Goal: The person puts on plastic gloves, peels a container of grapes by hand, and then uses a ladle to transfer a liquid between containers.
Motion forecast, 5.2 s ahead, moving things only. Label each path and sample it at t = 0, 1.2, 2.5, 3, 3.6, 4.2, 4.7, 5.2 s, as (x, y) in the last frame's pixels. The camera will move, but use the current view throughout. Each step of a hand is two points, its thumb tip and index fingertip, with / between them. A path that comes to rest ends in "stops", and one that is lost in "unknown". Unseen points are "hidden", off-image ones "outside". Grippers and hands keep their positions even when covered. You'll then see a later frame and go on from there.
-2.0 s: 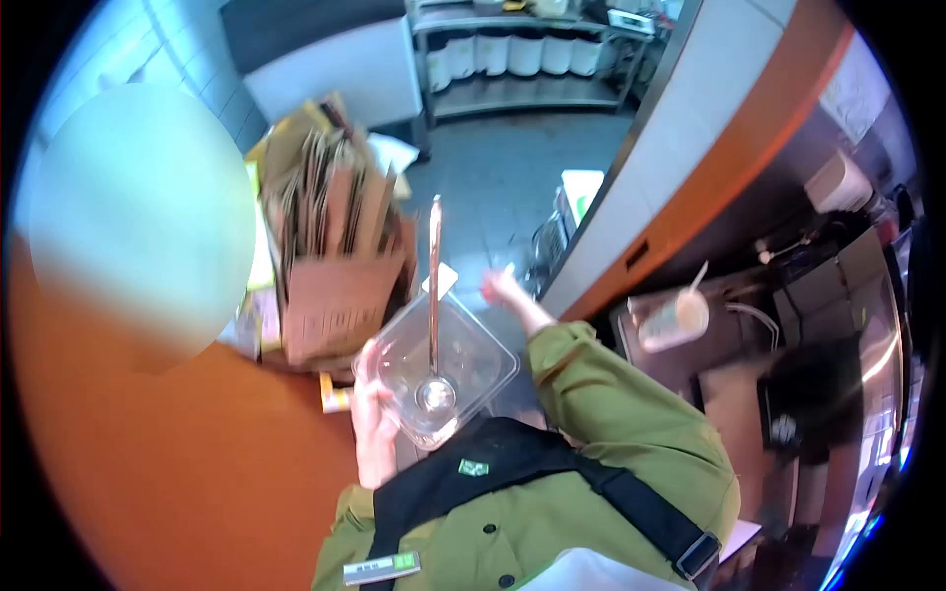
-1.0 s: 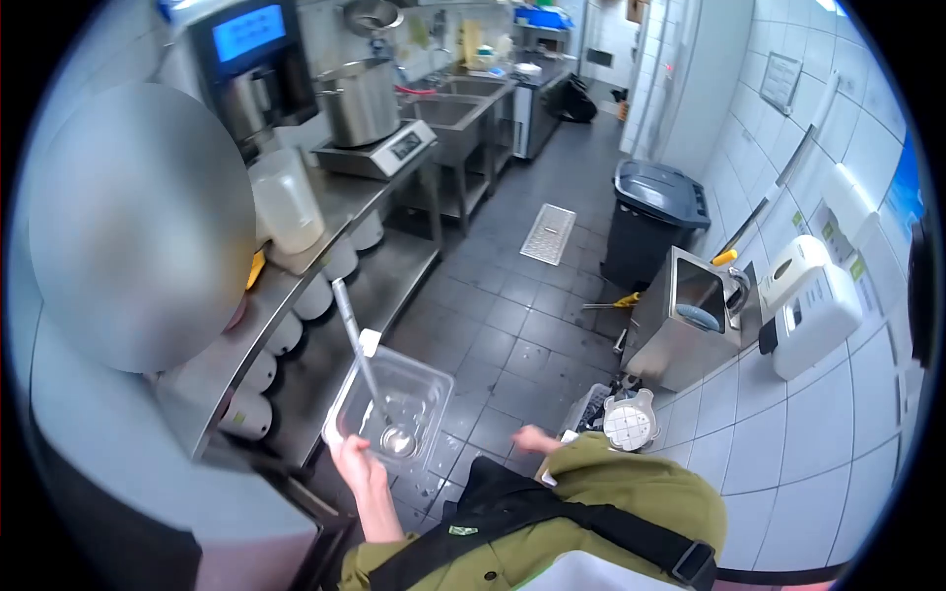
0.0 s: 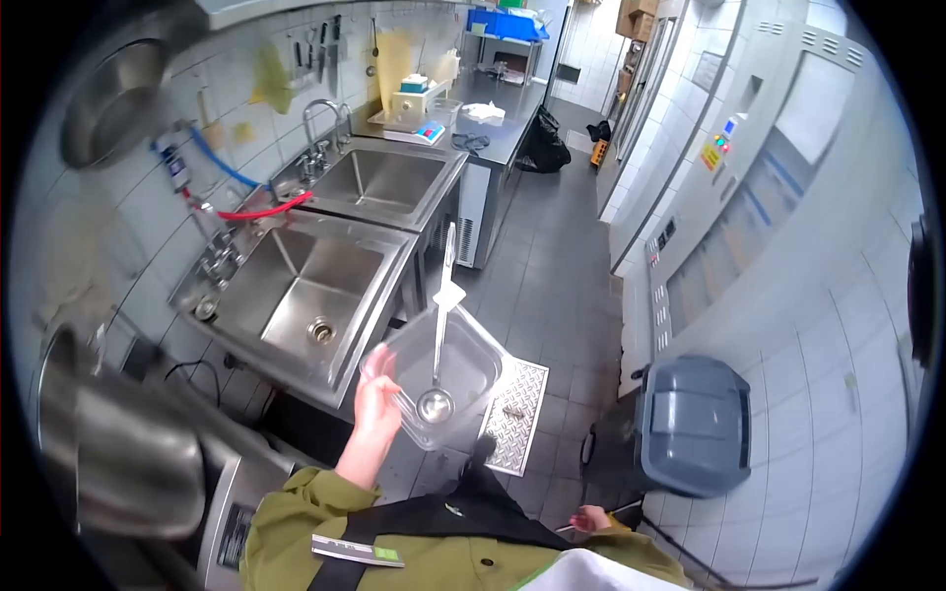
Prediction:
square clear plastic container: (440, 375) (385, 138) (403, 110) stops
metal ladle: (440, 334) (381, 122) (402, 96) (402, 96) hidden hidden hidden hidden
left hand: (394, 392)/(384, 347) (389, 125)/(371, 131) (459, 112)/(448, 115) (506, 110)/(500, 110) (512, 98)/(510, 97) (497, 90)/(495, 95) (484, 90)/(481, 89) (489, 102)/(485, 94)
right hand: (578, 504)/(574, 509) (465, 86)/(463, 91) (497, 99)/(501, 102) (501, 102)/(502, 102) (511, 92)/(511, 91) (518, 86)/(518, 85) (526, 100)/(524, 100) (512, 102)/(510, 104)

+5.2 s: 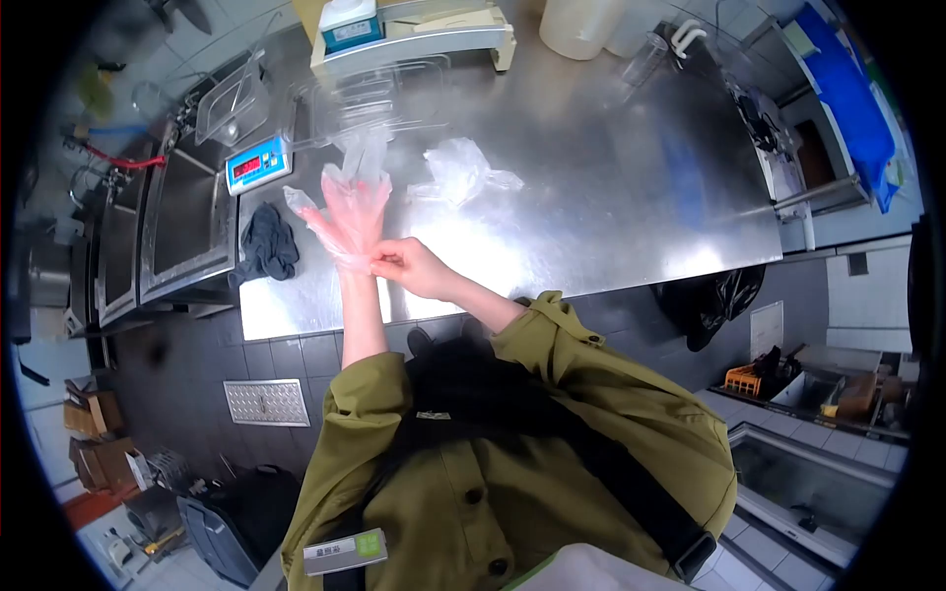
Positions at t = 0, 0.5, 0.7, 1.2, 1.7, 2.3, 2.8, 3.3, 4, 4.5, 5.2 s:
left hand: (296, 219)/(323, 180) (352, 188)/(401, 181) (364, 180)/(371, 172) (340, 189)/(347, 192) (469, 272)/(484, 270) (518, 437)/(473, 429) (669, 414)/(667, 402) (685, 427)/(681, 421) (716, 398)/(711, 394) (744, 378)/(739, 378) (755, 358)/(742, 364)
right hand: (375, 269)/(369, 269) (372, 290)/(373, 288) (385, 283)/(382, 282) (465, 144)/(461, 142) (495, 293)/(499, 282) (567, 383)/(574, 377) (654, 407)/(655, 390) (687, 385)/(677, 388) (741, 372)/(728, 348) (756, 341)/(750, 321) (732, 305)/(713, 312)

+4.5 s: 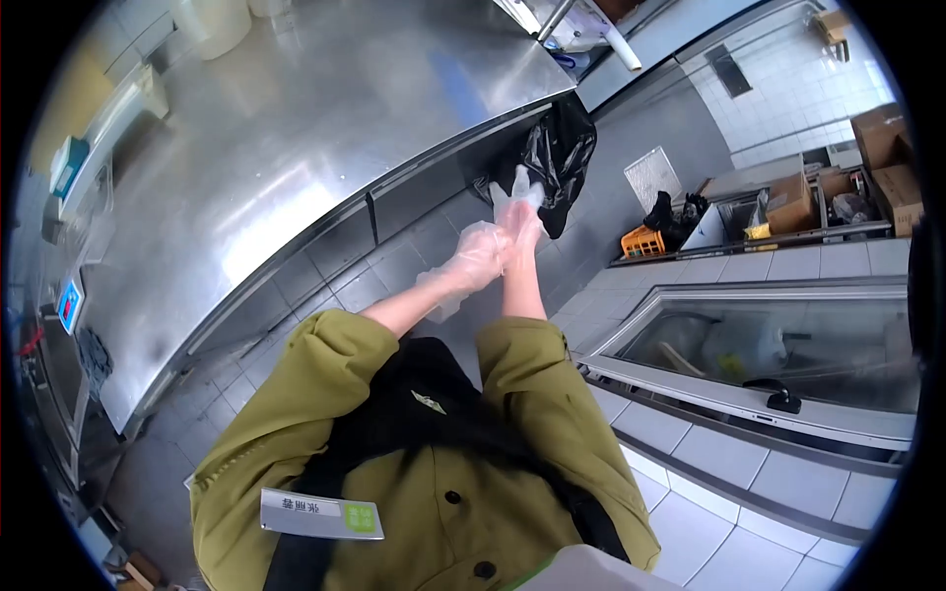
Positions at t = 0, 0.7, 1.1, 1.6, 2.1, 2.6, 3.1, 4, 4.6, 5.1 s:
stainless steel fridge door: (288, 273) (288, 273) (288, 273) (288, 273) (289, 266) (323, 417) (294, 429) (220, 351) hidden hidden
long clear container of grapes: hidden hidden hidden hidden hidden hidden (301, 242) (274, 276) (119, 289) (119, 289)
left hand: (512, 255)/(503, 258) (525, 218)/(508, 236) (543, 196)/(534, 224) (516, 213)/(505, 236) (337, 218)/(318, 208) (331, 479)/(342, 476) (293, 508)/(289, 512) (273, 357)/(291, 359) (96, 366)/(91, 359) (55, 349)/(55, 351)
right hand: (538, 194)/(519, 175) (475, 170)/(473, 191) (513, 167)/(479, 183) (471, 182)/(471, 178) (454, 214)/(449, 214) (346, 300)/(351, 277) (305, 266)/(310, 253) (272, 264)/(283, 255) (72, 326)/(71, 273) (49, 320)/(47, 265)

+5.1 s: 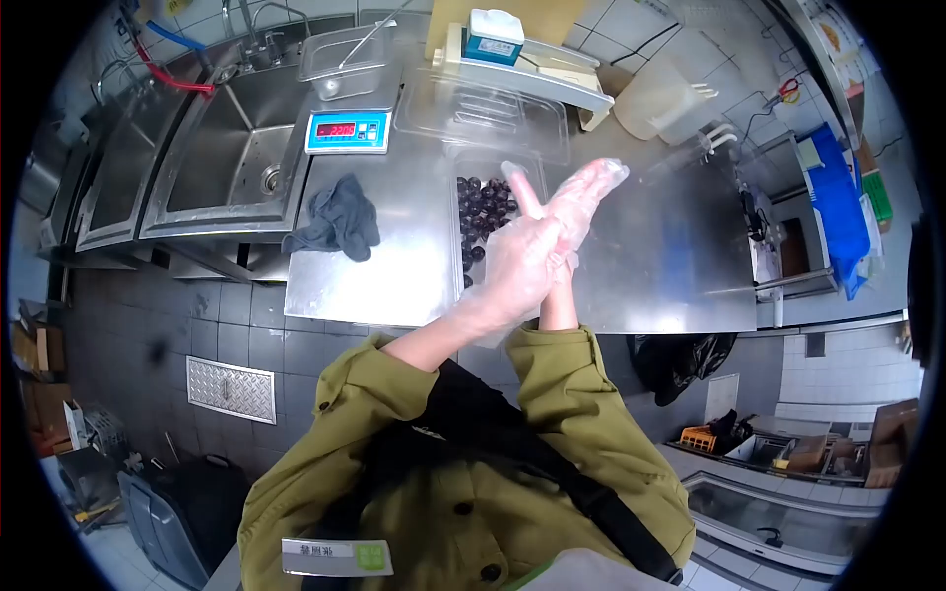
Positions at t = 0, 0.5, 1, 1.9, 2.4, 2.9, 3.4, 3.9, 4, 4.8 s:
square clear plastic container: (346, 62) (346, 62) (346, 62) (358, 71) (354, 96) stops
metal ladle: (356, 49) (356, 49) (356, 49) (380, 51) (371, 86) (384, 73) stops
blue digital scale: (347, 124) (347, 124) (347, 124) (352, 132) (363, 165) stops
long clear container of grapes: (491, 229) (491, 229) (491, 229) (491, 229) (491, 229) (491, 229) (481, 211) (472, 183) stops
grape: hidden hidden hidden hidden hidden hidden hidden (501, 196) (499, 204) (463, 200)
left hand: (569, 244)/(560, 242) (360, 174)/(365, 155) (272, 54)/(284, 59) (334, 68)/(338, 57) (336, 91)/(341, 89) (262, 160)/(259, 159) (280, 127)/(289, 120) (475, 212)/(487, 202) (472, 193)/(483, 182) (466, 197)/(462, 204)
right hand: (517, 175)/(604, 160) (375, 181)/(377, 166) (357, 151)/(363, 148) (368, 56)/(402, 41) (383, 92)/(395, 98) (340, 232)/(349, 229) (524, 226)/(519, 223) (492, 214)/(493, 207) (494, 208)/(497, 202) (463, 206)/(464, 203)

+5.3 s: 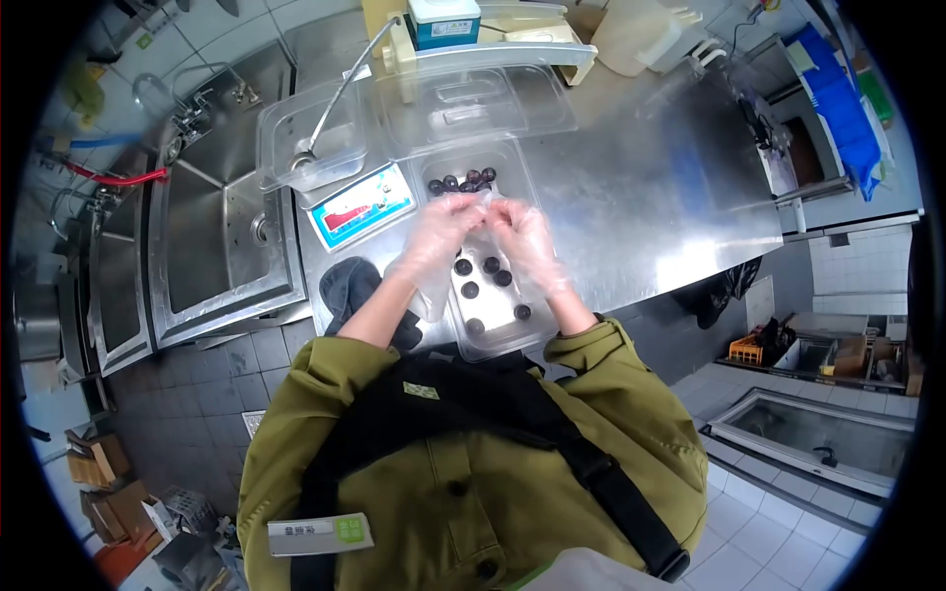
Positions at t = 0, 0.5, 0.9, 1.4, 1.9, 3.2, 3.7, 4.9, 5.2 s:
grape: (485, 210) (475, 203) (484, 202) (485, 211) (502, 203) (482, 216) (481, 222) (332, 142) (332, 142)
grape: hidden hidden hidden hidden hidden hidden hidden (490, 247) (473, 233)
left hand: (480, 207)/(482, 202) (467, 197)/(476, 194) (480, 200)/(484, 199) (479, 205)/(484, 209) (495, 219)/(499, 208) (479, 213)/(485, 202) (483, 215)/(485, 209) (318, 130)/(318, 114) (473, 224)/(483, 236)
right hand: (492, 218)/(491, 217) (496, 212)/(499, 212) (489, 213)/(486, 210) (500, 219)/(496, 216) (499, 216)/(501, 220) (520, 213)/(523, 212) (497, 226)/(500, 224) (482, 248)/(487, 242) (470, 240)/(464, 221)

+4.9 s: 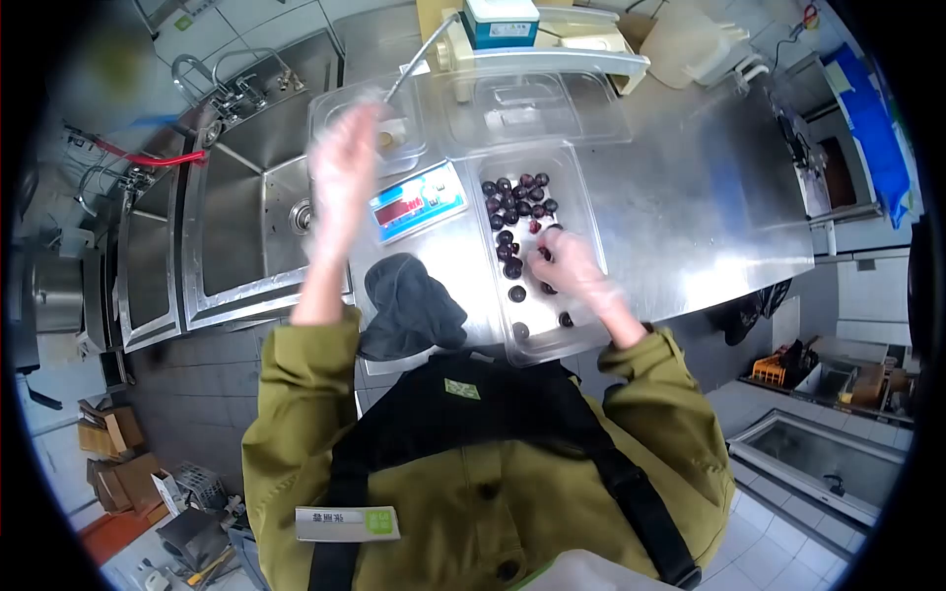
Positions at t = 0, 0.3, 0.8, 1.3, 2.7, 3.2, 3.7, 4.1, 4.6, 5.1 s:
grape: (544, 254) (535, 241) (529, 243) (541, 240) (541, 239) (546, 248) (558, 245) (521, 213) (433, 179) (357, 155)
left hand: (383, 124)/(382, 107) (533, 231)/(541, 243) (529, 238)/(535, 230) (540, 235)/(542, 227) (533, 233)/(544, 223) (544, 243)/(551, 240) (558, 239)/(567, 229) (522, 208)/(531, 193) (531, 240)/(533, 231) (549, 237)/(557, 239)
right hand: (537, 255)/(541, 249) (533, 248)/(528, 229) (556, 237)/(556, 237) (545, 240)/(548, 246) (573, 235)/(568, 233) (555, 257)/(556, 249) (579, 244)/(574, 244) (563, 260)/(563, 259) (527, 272)/(531, 264) (544, 255)/(552, 258)

